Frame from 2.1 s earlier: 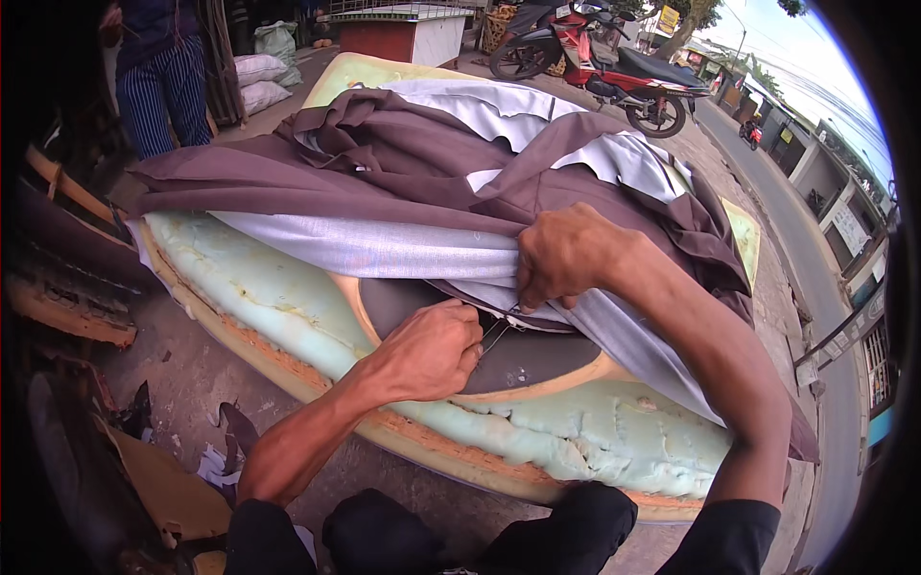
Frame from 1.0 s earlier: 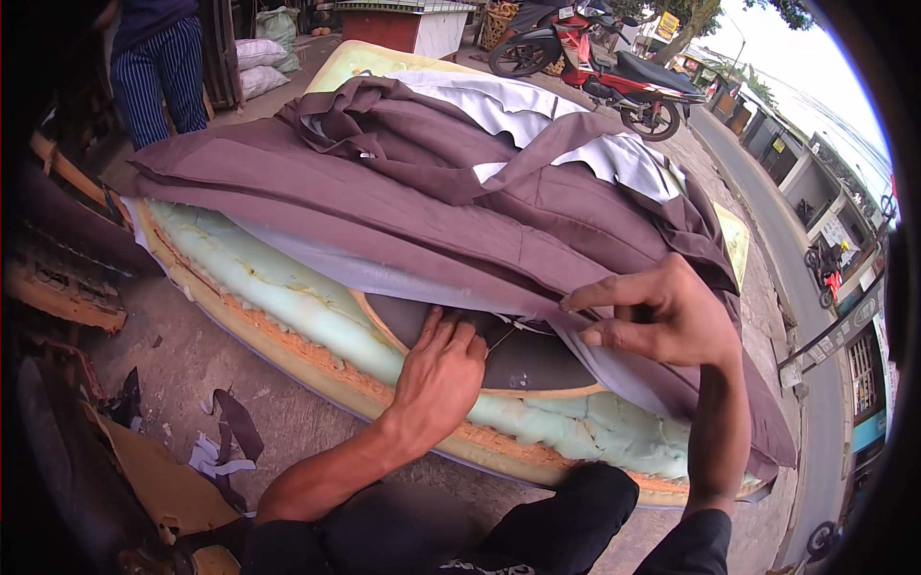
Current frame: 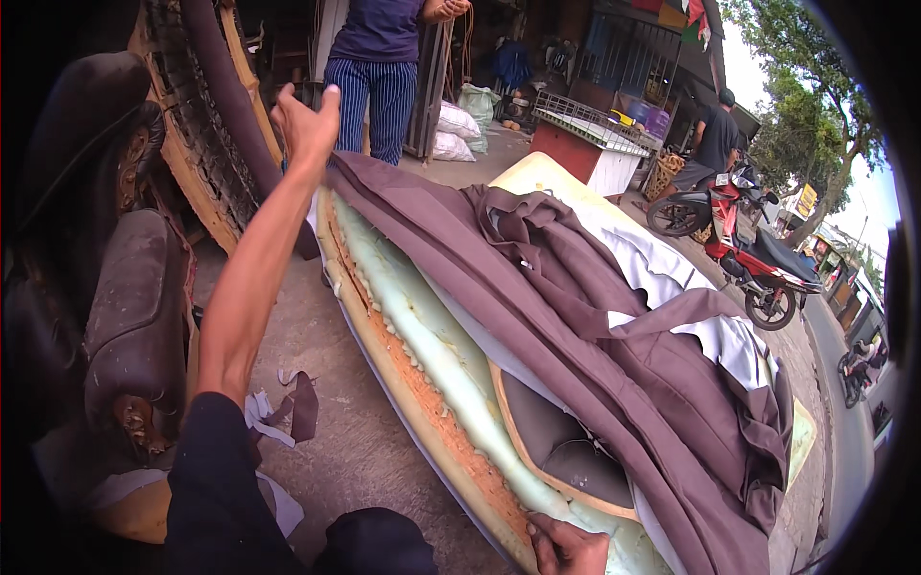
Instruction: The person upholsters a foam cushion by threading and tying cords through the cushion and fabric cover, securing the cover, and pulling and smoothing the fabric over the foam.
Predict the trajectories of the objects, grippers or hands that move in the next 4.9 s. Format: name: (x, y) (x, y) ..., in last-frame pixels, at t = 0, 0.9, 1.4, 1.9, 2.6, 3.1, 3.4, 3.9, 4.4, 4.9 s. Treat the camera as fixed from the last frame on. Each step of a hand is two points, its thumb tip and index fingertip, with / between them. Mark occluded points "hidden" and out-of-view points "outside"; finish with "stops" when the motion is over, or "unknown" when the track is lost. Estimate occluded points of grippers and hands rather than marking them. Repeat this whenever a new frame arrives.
purple fabric cover with white lining: (604, 323) (604, 323) (604, 323) (604, 323) (601, 367) (601, 363) (603, 357) (611, 367) (622, 373) (622, 373)
thin orange cord: hidden (418, 349) (493, 499) outside hidden hidden hidden hidden hidden hidden
long upholstery needle: hidden hidden hidden hidden (635, 429) (646, 428) (637, 433) (615, 450) (617, 456) (619, 462)
left hand: (335, 87)/(283, 88) (433, 413)/(490, 445) (394, 379)/(415, 395) (419, 517)/(399, 527) (610, 439)/(618, 427) (613, 435)/(611, 430) (608, 433)/(604, 430) (593, 443)/(588, 441) (612, 464)/(623, 447) (601, 520)/(608, 507)
right hand: (536, 534)/(533, 519) (464, 534)/(529, 466) outside unknown

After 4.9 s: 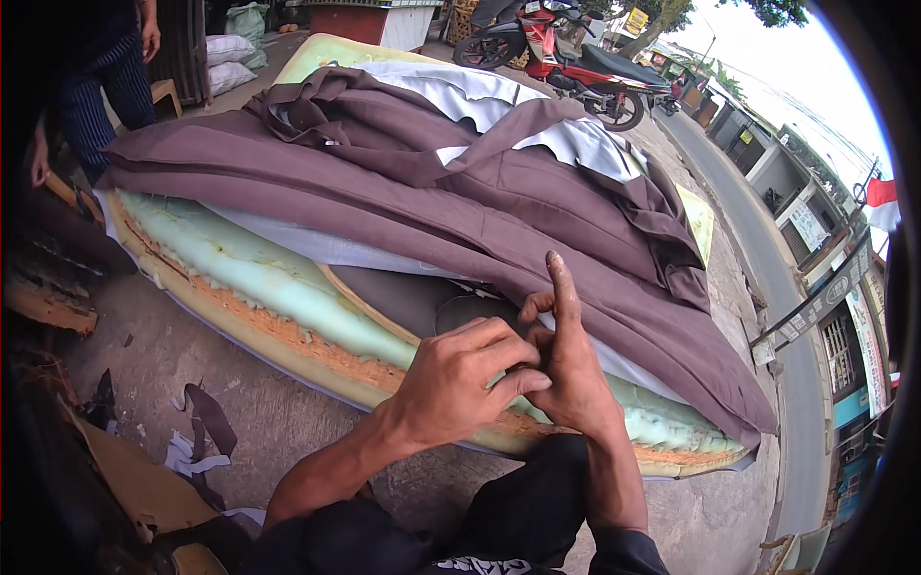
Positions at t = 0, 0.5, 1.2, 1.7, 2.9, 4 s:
purple fabric cover with white lining: (468, 201) (468, 201) (466, 185) (471, 187) (463, 193) (444, 195)
thin orange cord: hidden (531, 315) hidden hidden (455, 333) (485, 311)
long upholstery needle: (517, 297) (525, 305) (536, 266) (535, 270) (514, 279) (486, 273)
left hand: (536, 376)/(534, 358) (519, 291)/(507, 288) (524, 275)/(518, 259) (523, 278)/(517, 263) (460, 269)/(455, 254) (448, 295)/(444, 290)
right hand: (518, 364)/(550, 256) (547, 323)/(548, 310) (560, 269)/(556, 261) (557, 271)/(553, 262) (543, 291)/(540, 274) (540, 273)/(526, 255)

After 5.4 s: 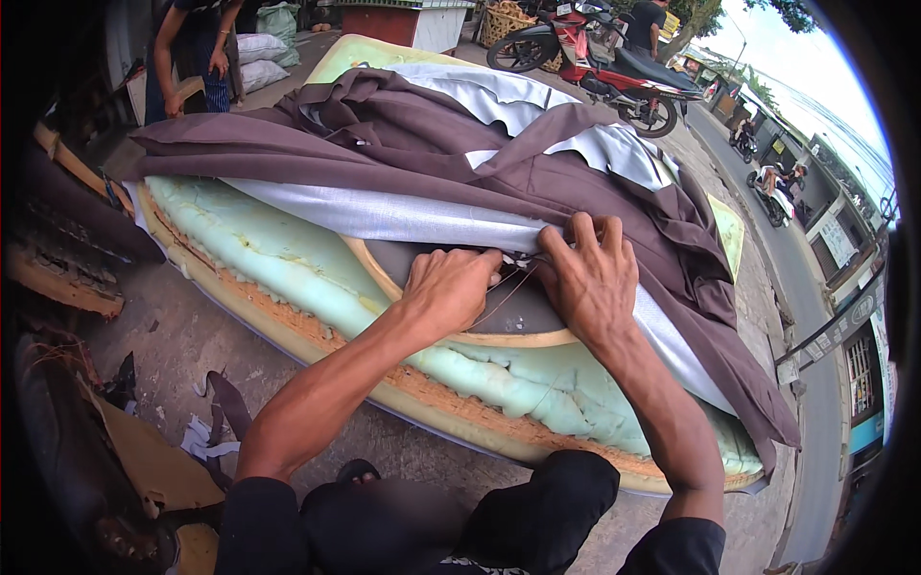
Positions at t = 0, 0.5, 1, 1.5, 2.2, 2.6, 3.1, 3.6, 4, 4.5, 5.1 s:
purple fabric cover with white lining: (482, 180) (483, 175) (493, 162) (496, 168) (492, 200) (488, 200) (485, 199) (514, 207) (525, 198) (524, 185) (542, 156)
thin orange cord: (501, 302) (494, 290) (551, 318) (551, 318) (551, 318) (551, 318) (551, 318) (551, 318) (551, 318) (551, 318) (543, 247)
long upholstery needle: (511, 272) (493, 285) (497, 260) (505, 237) (439, 350) (464, 312) (452, 319) (460, 317) (457, 295) (474, 254) (502, 279)
left hand: (491, 276)/(488, 275) (460, 301)/(457, 297) (466, 296)/(456, 292) (490, 237)/(465, 252) (424, 366)/(412, 372) (447, 333)/(420, 340) (431, 349)/(412, 353) (449, 338)/(414, 356) (436, 318)/(405, 317) (454, 276)/(439, 276) (496, 308)/(476, 348)
right hand: (545, 265)/(552, 243) (555, 250)/(555, 219) (565, 225)/(570, 194) (550, 242)/(562, 205) (530, 277)/(552, 236) (526, 284)/(548, 243) (514, 275)/(535, 240) (520, 282)/(539, 250) (522, 257)/(538, 225) (547, 246)/(540, 202) (570, 199)/(561, 181)

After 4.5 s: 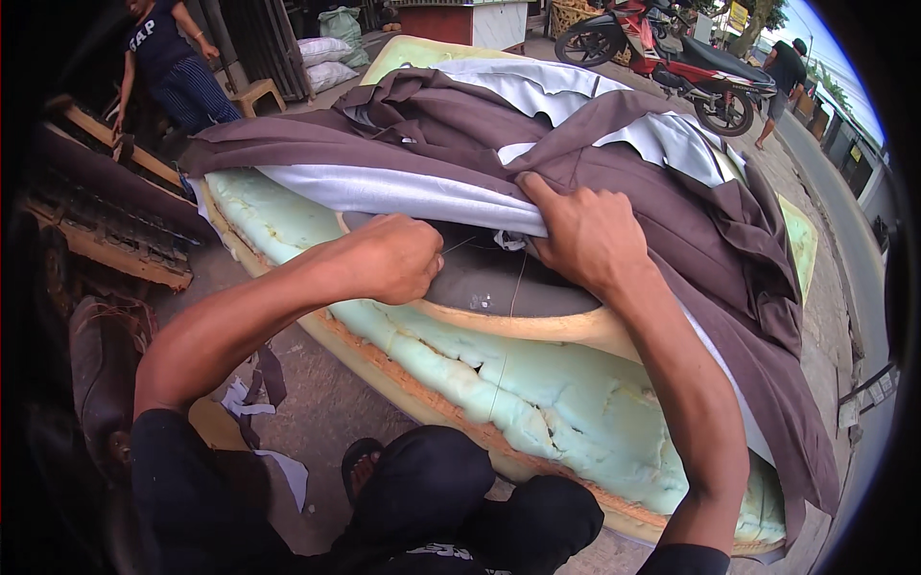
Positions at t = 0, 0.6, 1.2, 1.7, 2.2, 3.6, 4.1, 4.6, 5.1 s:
purple fabric cover with white lining: (525, 172) (549, 139) (486, 203) (482, 279) stops
thin orange cord: (515, 295) (460, 240) (401, 345) (368, 367) (395, 381) (429, 423) (415, 409) (390, 403) (388, 392)
long upholstery needle: (456, 246) (415, 269) (339, 406) (356, 403) (373, 400) (385, 450) (367, 447) (345, 436) (332, 428)
left hand: (429, 267)/(421, 266) (402, 299)/(389, 337) (326, 422)/(327, 427) (350, 365)/(347, 353) (387, 410)/(390, 408) (401, 467)/(404, 466) (381, 461)/(390, 457) (359, 451)/(375, 443) (351, 440)/(358, 448)
right hand: (543, 239)/(535, 190) (574, 186)/(566, 166) (520, 336)/(502, 252) (482, 464)/(517, 443) (482, 435)/(506, 433) (406, 434)/(417, 436) (379, 423)/(390, 428) (366, 412)/(376, 417) (365, 401)/(372, 407)

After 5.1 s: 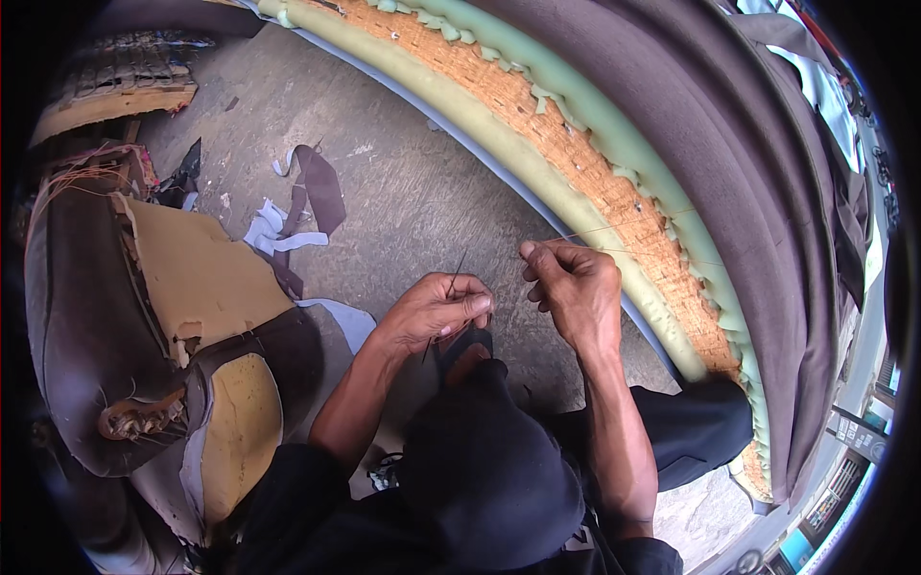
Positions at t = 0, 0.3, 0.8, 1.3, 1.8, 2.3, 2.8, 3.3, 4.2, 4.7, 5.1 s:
purple fabric cover with white lining: (734, 151) (734, 151) (734, 151) (734, 151) (734, 151) (734, 151) (734, 151) (734, 151) (734, 151) (734, 151) (777, 73)
thin orange cord: (561, 239) (564, 260) (567, 276) (570, 280) (567, 274) (571, 275) (573, 283) (584, 292) (748, 332) (800, 327) (802, 294)
long upholstery needle: (453, 279) (453, 270) (465, 282) (468, 282) (457, 282) (462, 291) (459, 301) (473, 314) hidden hidden hidden
left hand: (487, 300)/(489, 308) (485, 295)/(488, 301) (490, 311)/(491, 315) (491, 313)/(494, 312) (490, 308)/(493, 308) (494, 315)/(496, 314) (494, 323)/(494, 324) (489, 340)/(486, 341) (627, 299)/(616, 291) (781, 266)/(805, 255) (803, 171)/(817, 176)
right hand: (530, 249)/(528, 255) (517, 270)/(521, 271) (509, 300)/(513, 305) (498, 309)/(503, 312) (496, 302)/(500, 304) (502, 302)/(501, 304) (495, 314)/(496, 314) (527, 306)/(530, 284) (733, 371)/(740, 341) (790, 363)/(787, 335) (777, 362)/(785, 334)

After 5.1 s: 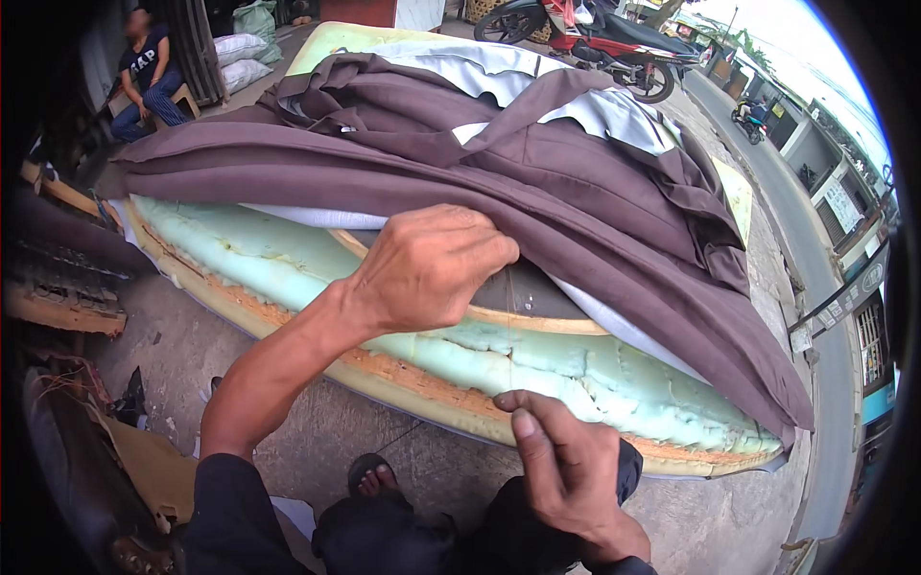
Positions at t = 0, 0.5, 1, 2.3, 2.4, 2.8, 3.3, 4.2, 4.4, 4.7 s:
purple fabric cover with white lining: (482, 180) (470, 169) (463, 129) (453, 168) (450, 169) (442, 177) (441, 188) stops
thin orange cord: (511, 359) (485, 338) (609, 255) (524, 238) (512, 249) (517, 260) (520, 269) (520, 216) (504, 220) (507, 223)
left hand: (489, 263)/(500, 256) (491, 272)/(505, 266) (519, 217)/(519, 217) (509, 246)/(511, 248) (504, 252)/(507, 255) (506, 259)/(512, 263) (513, 271)/(518, 260) (497, 267)/(491, 272) (496, 270)/(492, 268) (490, 271)/(490, 266)
right hand: (517, 419)/(511, 396) (480, 419)/(475, 391) (669, 305)/(652, 307) (534, 227)/(534, 221) (524, 244)/(525, 239) (523, 275)/(522, 268) (536, 282)/(537, 275) (511, 277)/(512, 260) (509, 282)/(516, 274) (511, 285)/(519, 276)

